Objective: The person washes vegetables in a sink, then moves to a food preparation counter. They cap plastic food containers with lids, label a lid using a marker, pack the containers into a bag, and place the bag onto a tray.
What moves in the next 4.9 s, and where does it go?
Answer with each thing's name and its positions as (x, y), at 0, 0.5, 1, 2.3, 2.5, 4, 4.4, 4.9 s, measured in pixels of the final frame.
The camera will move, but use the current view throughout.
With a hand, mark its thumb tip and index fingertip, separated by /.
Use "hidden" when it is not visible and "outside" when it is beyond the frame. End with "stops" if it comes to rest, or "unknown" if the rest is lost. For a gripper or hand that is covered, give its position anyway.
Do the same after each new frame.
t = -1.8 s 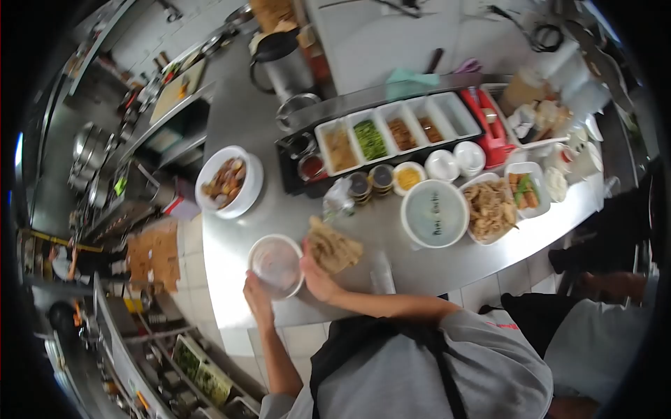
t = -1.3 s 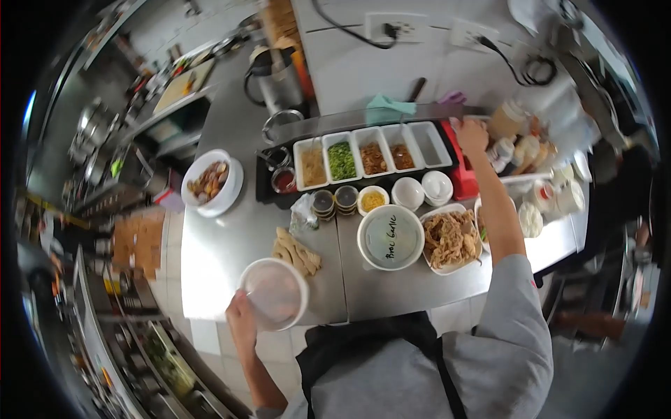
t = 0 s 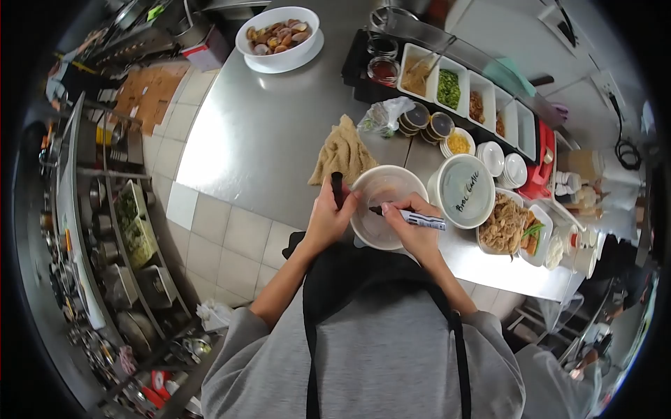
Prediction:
marker pen: (413, 218) (420, 214) (408, 214) (432, 215) (431, 214) (450, 226) (466, 230) (570, 149)
black marker cap: (337, 186) (334, 188) (330, 182) (331, 181) (331, 181) (386, 216) (426, 230) (563, 141)
left hand: (357, 194)/(345, 190) (353, 196)/(343, 192) (352, 193)/(341, 189) (355, 194)/(342, 188) (355, 193)/(343, 188) (384, 227)/(393, 203) (417, 239)/(431, 212) (388, 190)/(370, 160)
right hand: (387, 207)/(393, 209) (392, 203)/(397, 206) (385, 205)/(392, 208) (409, 201)/(414, 210) (409, 203)/(414, 210) (420, 226)/(429, 216) (436, 222)/(441, 223) (561, 140)/(564, 145)

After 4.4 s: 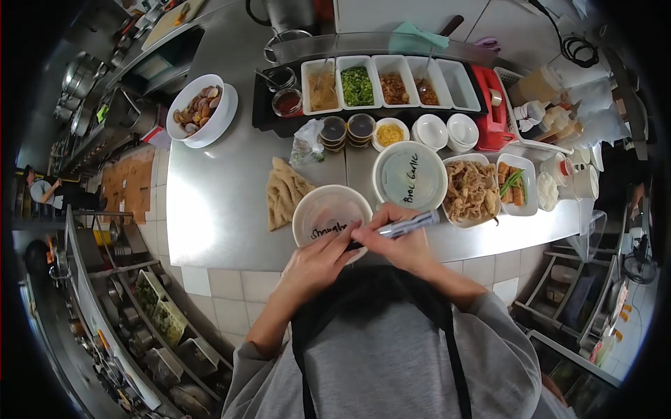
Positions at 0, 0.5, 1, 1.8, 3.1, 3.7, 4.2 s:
lidded food tub labeled Shanghai: (332, 222) (334, 225) (328, 219) (321, 217) (361, 243) (344, 235) (344, 235)
marker pen: (401, 226) (513, 79) hidden hidden hidden hidden hidden
black marker cap: (356, 243) (501, 74) hidden hidden hidden hidden hidden
red tote bag: hidden hidden hidden hidden hidden (414, 243) (452, 253)
left hand: (354, 253)/(356, 224) (318, 216)/(293, 197) (302, 218)/(306, 211) (300, 228)/(297, 218) (413, 234)/(410, 207) (461, 309)/(464, 301) (447, 292)/(445, 285)
right hand: (358, 234)/(369, 231) (497, 74)/(505, 78) (552, 174)/(545, 166) (452, 270)/(454, 273) (420, 219)/(414, 219) (414, 247)/(413, 247) (458, 260)/(456, 255)

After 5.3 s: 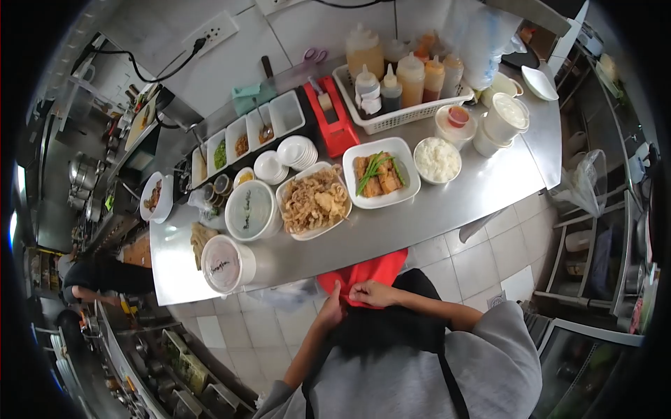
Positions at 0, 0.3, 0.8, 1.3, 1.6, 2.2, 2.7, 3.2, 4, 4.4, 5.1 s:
lidded food tub labeled Shanghai: (226, 264) (226, 264) (226, 264) (226, 264) (226, 264) (226, 264) (226, 264) (226, 264) (226, 264) (226, 264) (248, 358)
red tote bag: (362, 278) (320, 304) (274, 332) (258, 337) (275, 325) (270, 339) (238, 345) (238, 332) (251, 329) (237, 321) (204, 316)
small cup of red sauce: (458, 115) (458, 115) (458, 115) (458, 115) (458, 115) (458, 115) (447, 108) (214, 266) (453, 117) stops
left hand: (341, 286)/(350, 290) (292, 319)/(294, 313) (235, 351)/(236, 343) (219, 357)/(219, 350) (255, 349)/(260, 348) (218, 347)/(224, 342) (234, 326)/(227, 320) (219, 302)/(220, 301) (244, 326)/(242, 314) (207, 294)/(209, 283) (195, 311)/(192, 302)
right hand: (353, 299)/(352, 297) (370, 296)/(372, 290) (340, 293)/(340, 288) (289, 326)/(295, 328) (275, 342)/(282, 336) (420, 212)/(416, 210) (451, 100)/(451, 103) (208, 258)/(214, 255) (462, 111)/(465, 115) (274, 255)/(282, 253) (225, 327)/(221, 324)

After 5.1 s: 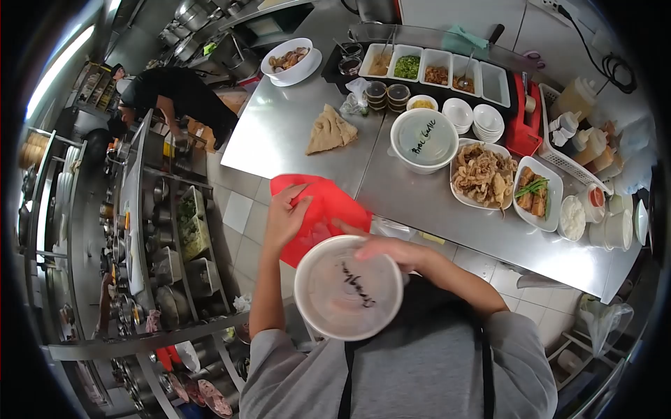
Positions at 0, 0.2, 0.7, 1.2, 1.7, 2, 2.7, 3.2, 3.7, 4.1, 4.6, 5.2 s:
lidded food tub labeled Shanghai: (348, 287) (335, 229) (344, 199) (353, 169) (347, 156) stops
lidded food tub labeled Broc Garlic: (424, 139) (424, 139) (424, 139) (424, 139) (424, 139) (424, 137) (429, 135) (398, 117) (387, 162) (405, 190) (405, 168) (405, 168)
red tote bag: (318, 213) (310, 216) (338, 189) (385, 182) (380, 180) (382, 191) (380, 186) (394, 207) (364, 217) (374, 191) (373, 162) (379, 158)
left hand: (308, 200)/(310, 188) (298, 229)/(304, 210) (259, 198)/(259, 179) (389, 181)/(395, 172) (291, 210)/(279, 196) (374, 170)/(379, 163) (363, 158)/(355, 156) (334, 105)/(353, 105) (358, 122)/(369, 129) (397, 156)/(393, 156) (338, 175)/(334, 141) (344, 166)/(342, 133)
right hand: (361, 243)/(339, 233) (356, 215)/(347, 201) (346, 195)/(346, 184) (356, 166)/(361, 156) (416, 122)/(412, 121) (449, 122)/(451, 121) (450, 122)/(443, 109) (435, 105)/(430, 77) (431, 233)/(433, 215) (458, 174)/(446, 157) (466, 116)/(450, 97) (624, 240)/(621, 238)

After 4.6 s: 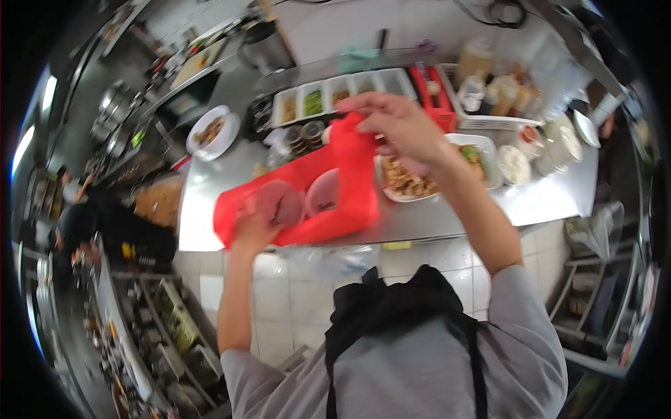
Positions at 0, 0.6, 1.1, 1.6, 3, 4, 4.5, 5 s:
red tote bag: (304, 199) (311, 195) (306, 193) (304, 193) (320, 197) (310, 195) stops
small cup of red sauce: (528, 134) (528, 134) (528, 134) (528, 134) hidden (536, 124) (557, 166) (559, 160)
small lidded rice tub: (564, 145) (565, 140) (462, 100) (260, 197) (273, 189) stops
small lidded rice tub: (547, 160) (547, 160) (547, 160) (547, 160) (500, 105) (404, 157) (351, 187) (351, 187)
left hand: (283, 222)/(269, 194) (283, 213)/(272, 184) (224, 206)/(214, 179) (214, 176)/(213, 158) (410, 219)/(405, 167) (396, 219)/(349, 155) (360, 235)/(337, 193) (476, 205)/(480, 187)
right hand: (359, 127)/(342, 117) (574, 154)/(570, 154) (510, 104)/(497, 85) (281, 195)/(275, 174) (535, 104)/(528, 81) (522, 125)/(532, 120) (549, 152)/(558, 156) (587, 71)/(588, 74)

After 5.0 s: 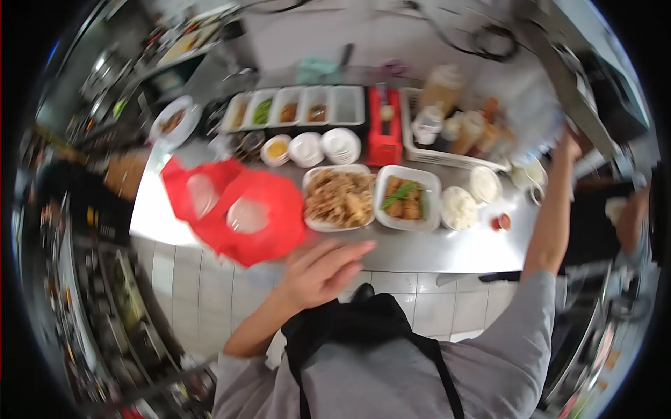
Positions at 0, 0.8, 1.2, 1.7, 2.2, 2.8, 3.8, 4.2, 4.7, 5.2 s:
small cup of red sauce: (501, 222) (501, 222) (502, 230) (504, 237) (391, 234) (376, 272) (371, 316) (359, 315) (339, 312) (305, 287)
small clear plastic bag: hidden (441, 179) (373, 180) (381, 190) (389, 202) (401, 283) (378, 306) (362, 286) (357, 300) (319, 279)
left hand: (357, 263)/(365, 245) (382, 200)/(383, 187) (362, 188)/(351, 183) (352, 186)/(341, 181) (387, 268)/(394, 258) (361, 308)/(362, 279) (359, 293)/(360, 285) (344, 302)/(341, 298) (347, 294)/(356, 288) (315, 273)/(320, 266)
right hand: (576, 122)/(577, 125) (519, 197)/(512, 187) (501, 234)/(511, 237) (501, 228)/(500, 227) (407, 232)/(395, 216) (376, 269)/(377, 255) (383, 310)/(381, 299) (370, 293)/(369, 289) (341, 309)/(336, 311) (323, 271)/(318, 263)

